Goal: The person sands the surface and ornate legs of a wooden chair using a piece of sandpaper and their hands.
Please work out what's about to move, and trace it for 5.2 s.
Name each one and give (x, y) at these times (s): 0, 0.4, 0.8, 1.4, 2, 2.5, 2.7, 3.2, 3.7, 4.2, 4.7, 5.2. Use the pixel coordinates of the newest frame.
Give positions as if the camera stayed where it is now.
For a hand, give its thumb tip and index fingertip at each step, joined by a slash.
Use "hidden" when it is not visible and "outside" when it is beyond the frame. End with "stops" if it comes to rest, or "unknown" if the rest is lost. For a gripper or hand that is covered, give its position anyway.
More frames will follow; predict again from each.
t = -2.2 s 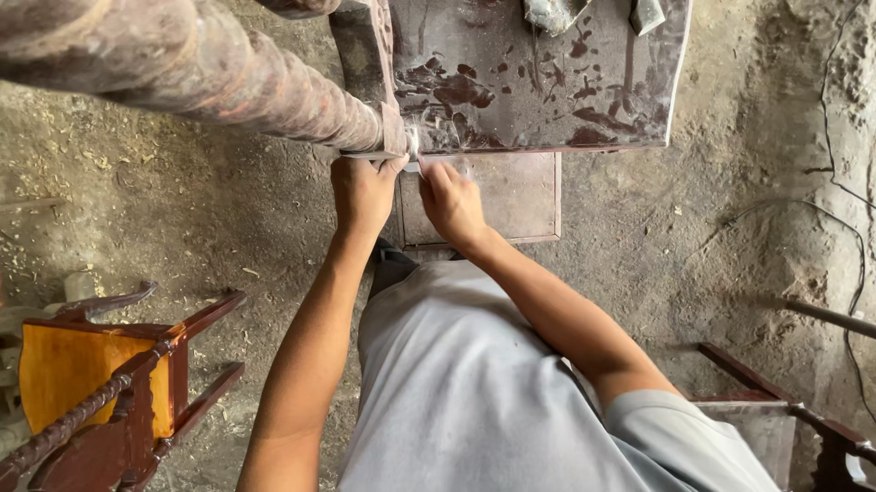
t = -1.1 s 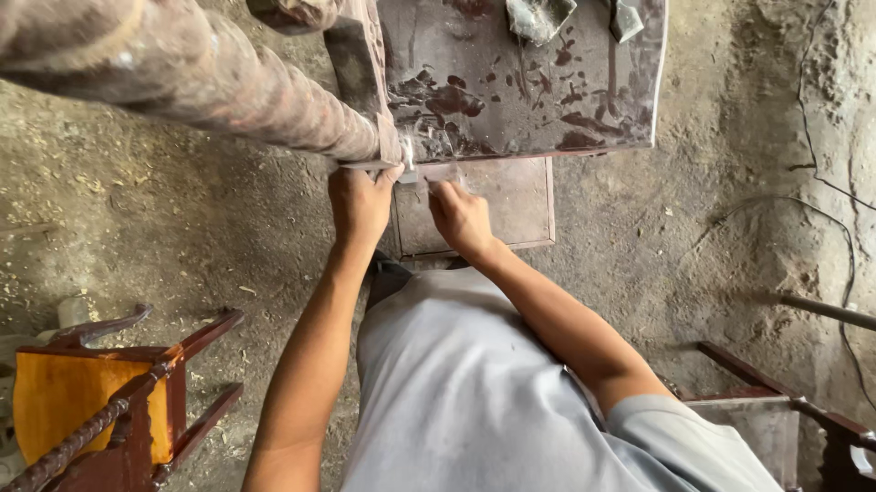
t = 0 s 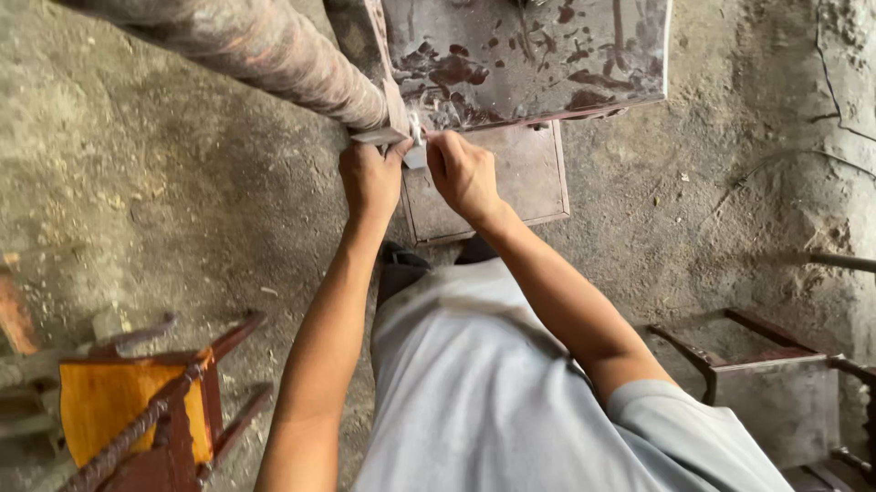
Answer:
small folded reddish-brown sandpaper: (430, 135) (561, 255) (609, 249) (760, 253) outside outside outside outside outside outside outside outside
left hand: (410, 141)/(396, 139) (409, 139)/(384, 125) (489, 223)/(473, 196) (759, 257)/(743, 254) outside/(872, 77) outside outside outside outside outside outside outside
right hand: (435, 149)/(436, 146) (565, 253)/(565, 250) (613, 248)/(610, 243) (783, 261)/(766, 250) outside outside outside outside outside outside outside outside

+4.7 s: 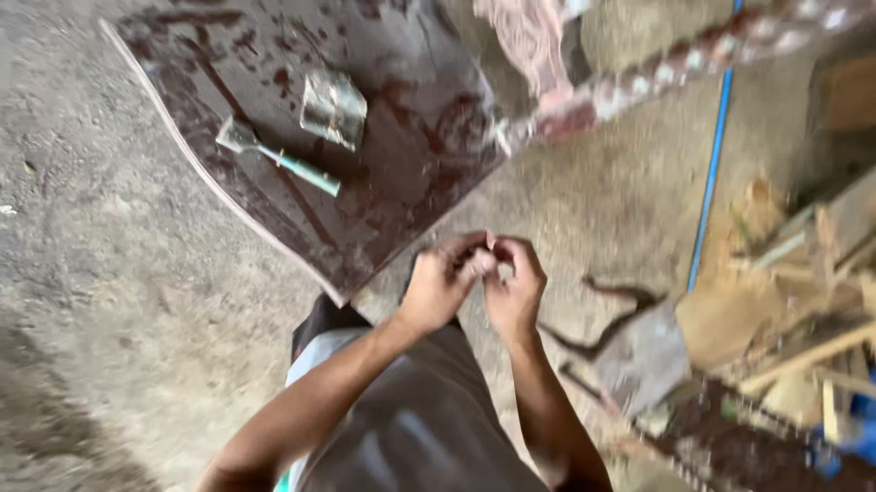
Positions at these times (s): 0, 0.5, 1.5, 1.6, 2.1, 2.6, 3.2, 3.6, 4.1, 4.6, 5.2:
small folded reddish-brown sandpaper: (487, 251) (506, 158) (509, 141) hidden hidden hidden hidden (511, 166) (523, 163) (512, 145) (498, 135)
left hand: (489, 250)/(485, 230) (504, 168)/(500, 171) (516, 148)/(513, 153) (511, 146)/(510, 150) (498, 139)/(498, 143) (501, 137)/(500, 141) (504, 139)/(500, 144) (515, 170)/(512, 185) (518, 174)/(516, 163) (498, 167)/(496, 140) (486, 168)/(486, 150)
right hand: (484, 249)/(495, 239) (568, 170)/(582, 140) (536, 152)/(536, 131) (536, 153)/(535, 139) (524, 151)/(515, 139) (523, 146)/(518, 143) (531, 148)/(523, 141) (542, 158)/(543, 145) (531, 177)/(526, 159) (517, 158)/(519, 146) (503, 142)/(504, 137)

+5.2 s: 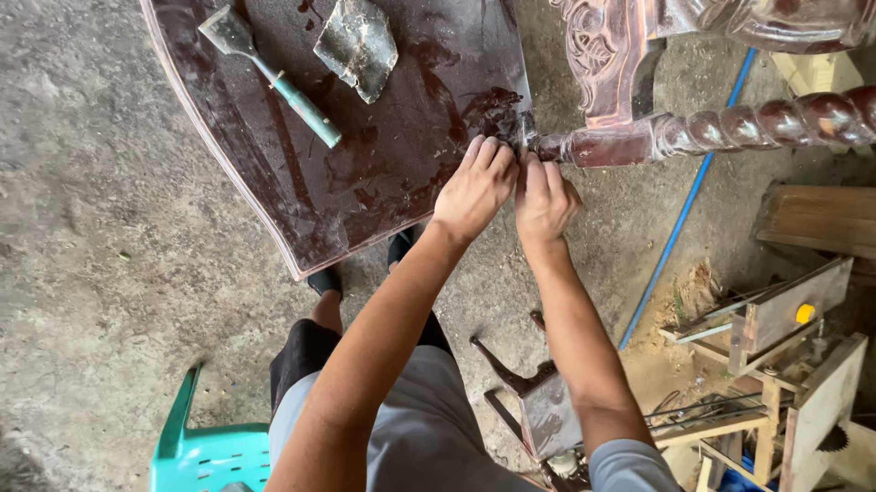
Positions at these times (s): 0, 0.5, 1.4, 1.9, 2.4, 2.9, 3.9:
small folded reddish-brown sandpaper: (524, 152) (522, 148) (519, 143) (525, 163) (531, 183) (537, 203) (534, 183)
left hand: (502, 183)/(507, 164) (498, 184)/(502, 169) (494, 191)/(500, 174) (493, 189)/(500, 172) (497, 186)/(503, 173) (495, 186)/(502, 172) (537, 195)/(533, 172)
right hand: (528, 161)/(530, 155) (530, 173)/(529, 165) (529, 157)/(528, 145) (527, 159)/(526, 155) (529, 161)/(530, 156) (537, 205)/(544, 210) (526, 195)/(534, 183)

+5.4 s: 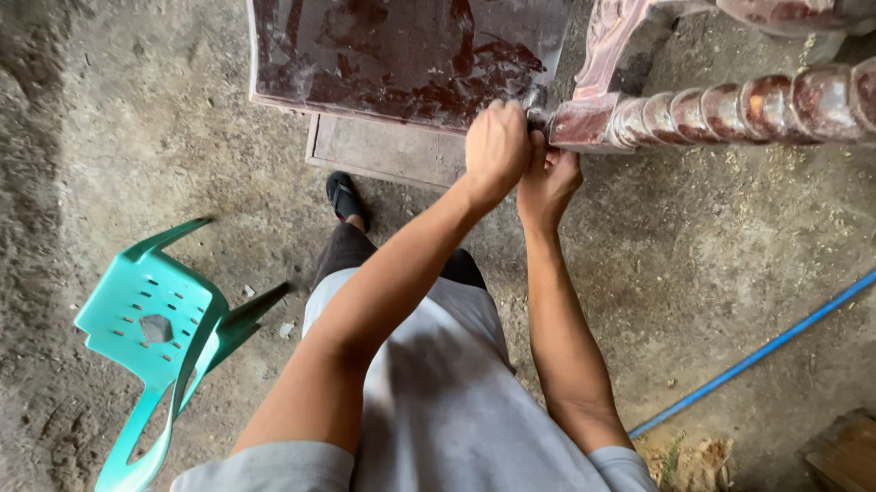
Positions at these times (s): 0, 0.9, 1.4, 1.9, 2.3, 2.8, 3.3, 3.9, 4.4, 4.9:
left hand: (530, 129)/(517, 121) (521, 112)/(514, 113) (516, 128)/(511, 124) (520, 130)/(510, 124) (503, 130)/(500, 128) (502, 116)/(499, 123) (526, 106)/(515, 100) (530, 129)/(520, 119) (528, 139)/(517, 110) (531, 134)/(523, 110)
right hand: (539, 131)/(538, 140) (536, 127)/(542, 124) (536, 135)/(538, 134) (536, 139)/(538, 144) (536, 132)/(541, 129) (531, 133)/(542, 126) (534, 120)/(535, 116) (538, 137)/(541, 146) (534, 133)/(544, 151) (536, 140)/(537, 140)

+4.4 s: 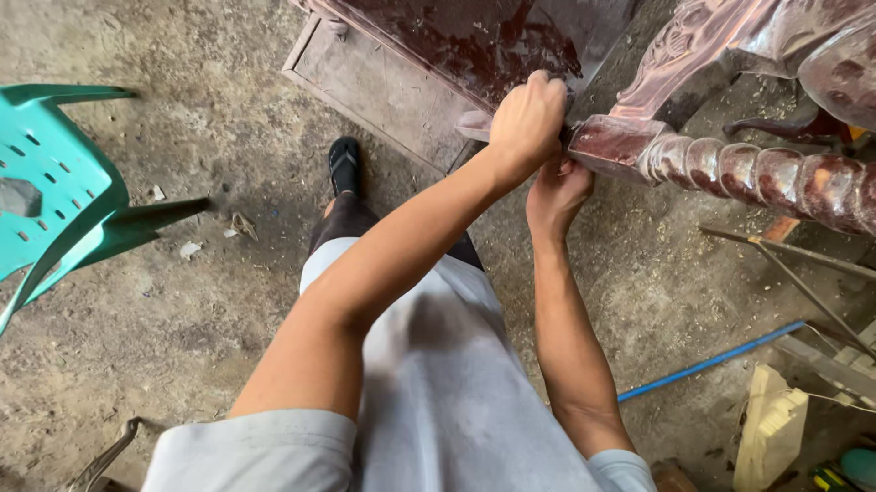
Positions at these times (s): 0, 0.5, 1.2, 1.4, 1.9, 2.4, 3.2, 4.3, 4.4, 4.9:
left hand: (545, 146)/(546, 112) (549, 142)/(552, 115) (542, 129)/(543, 125) (498, 127)/(495, 124) (552, 129)/(550, 111) (556, 109)/(555, 102) (552, 118)/(550, 108) (546, 114)/(544, 108) (523, 143)/(519, 148) (521, 156)/(516, 163)
right hand: (555, 141)/(555, 163) (556, 149)/(554, 150) (555, 140)/(553, 167) (554, 146)/(555, 148) (554, 139)/(554, 134) (554, 146)/(554, 144) (559, 146)/(556, 143) (554, 145)/(550, 142) (551, 157)/(553, 155) (505, 179)/(528, 154)

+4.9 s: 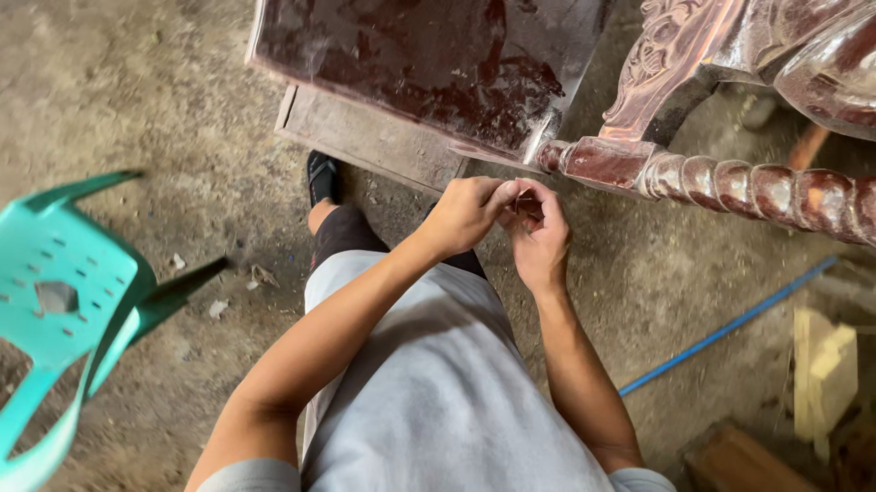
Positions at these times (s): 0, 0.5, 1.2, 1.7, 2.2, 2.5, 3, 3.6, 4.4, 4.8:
small folded reddish-brown sandpaper: (521, 202) (453, 188) hidden hidden hidden hidden hidden (552, 87) (536, 119) (518, 151)
left hand: (517, 185)/(514, 189) (444, 177)/(442, 174) (455, 134)/(483, 81) (463, 113)/(496, 75) (467, 114)/(499, 77) (462, 108)/(502, 70) (488, 129)/(517, 73) (515, 108)/(529, 81) (521, 110)/(526, 90) (519, 114)/(527, 94)
right hand: (507, 208)/(524, 179) (447, 189)/(451, 191) (527, 125)/(529, 127) (508, 149)/(513, 145) (539, 127)/(537, 129) (524, 217)/(527, 215) (582, 138)/(586, 115) (558, 123)/(560, 81) (548, 125)/(550, 119) (580, 123)/(584, 121)

